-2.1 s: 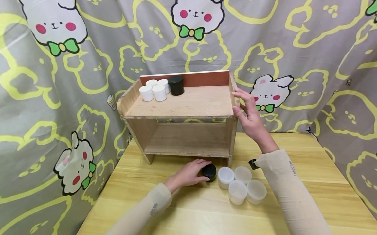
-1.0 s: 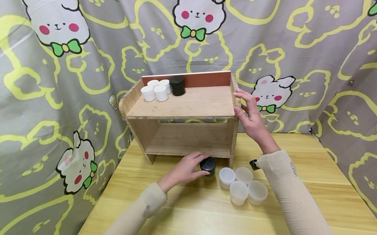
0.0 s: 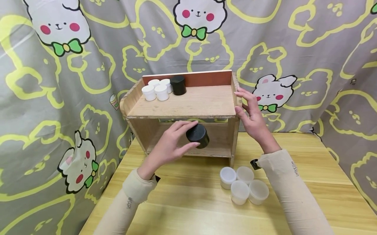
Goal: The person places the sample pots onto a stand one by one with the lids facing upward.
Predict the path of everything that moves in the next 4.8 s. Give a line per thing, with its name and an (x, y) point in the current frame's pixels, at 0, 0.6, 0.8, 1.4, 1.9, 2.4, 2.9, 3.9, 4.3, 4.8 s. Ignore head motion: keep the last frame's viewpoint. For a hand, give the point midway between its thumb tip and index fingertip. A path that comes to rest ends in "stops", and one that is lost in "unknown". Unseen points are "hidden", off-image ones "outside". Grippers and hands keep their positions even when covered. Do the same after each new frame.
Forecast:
black lidded pot: (198, 136) (183, 104) (176, 93) (175, 89) (173, 91) stops
left hand: (199, 134) (183, 100) (177, 89) (175, 83) (173, 85) (174, 86) (174, 86) (173, 86) (172, 84) (188, 99)

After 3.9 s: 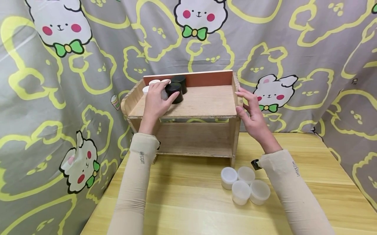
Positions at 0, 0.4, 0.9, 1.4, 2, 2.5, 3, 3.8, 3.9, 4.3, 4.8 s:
translucent lidded plastic pot: (229, 178) (229, 178) (229, 178) (229, 178) (229, 178) (230, 177) (230, 177) (225, 164) (224, 161) (219, 143) (212, 121)
left hand: (174, 86) (173, 85) (189, 99) (218, 150) (233, 177) (233, 178) (234, 178) (228, 162) (227, 159) (222, 141) (212, 117)

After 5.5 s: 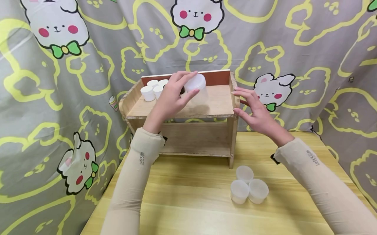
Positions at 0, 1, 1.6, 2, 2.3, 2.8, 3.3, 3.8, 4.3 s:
translucent lidded plastic pot: (196, 88) (191, 79) (191, 83) stops
left hand: (199, 81) (193, 72) (193, 74) (192, 75) (191, 75) (190, 75) (194, 70) (211, 93) (233, 151)

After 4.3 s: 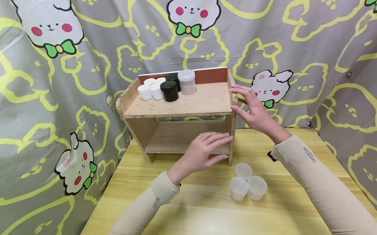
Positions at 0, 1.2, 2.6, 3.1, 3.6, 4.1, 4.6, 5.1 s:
translucent lidded plastic pot: (239, 188) (239, 189) (231, 163) (216, 129) (195, 93) (185, 85) (186, 89) (187, 90)
left hand: (231, 148) (244, 192) (237, 162) (220, 126) (198, 88) (188, 79) stops

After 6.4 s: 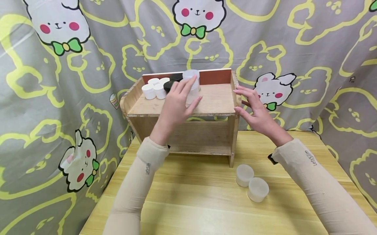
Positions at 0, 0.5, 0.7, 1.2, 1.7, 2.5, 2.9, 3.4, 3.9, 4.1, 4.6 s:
translucent lidded plastic pot: (244, 175) (244, 175) (244, 175) (244, 175) (245, 175) (241, 170) (238, 163) (229, 147) (224, 127) (219, 112) (211, 86)
left hand: (199, 86) (228, 132) (238, 154) (246, 174) (248, 174) (244, 169) (239, 161) (230, 145) (224, 123) (219, 109) (213, 82)

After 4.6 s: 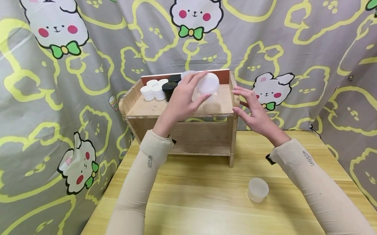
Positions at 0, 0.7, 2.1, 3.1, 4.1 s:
translucent lidded plastic pot: (208, 86) (205, 73) (206, 83) stops
left hand: (210, 82) (207, 68) (208, 75) (206, 75) (233, 124)

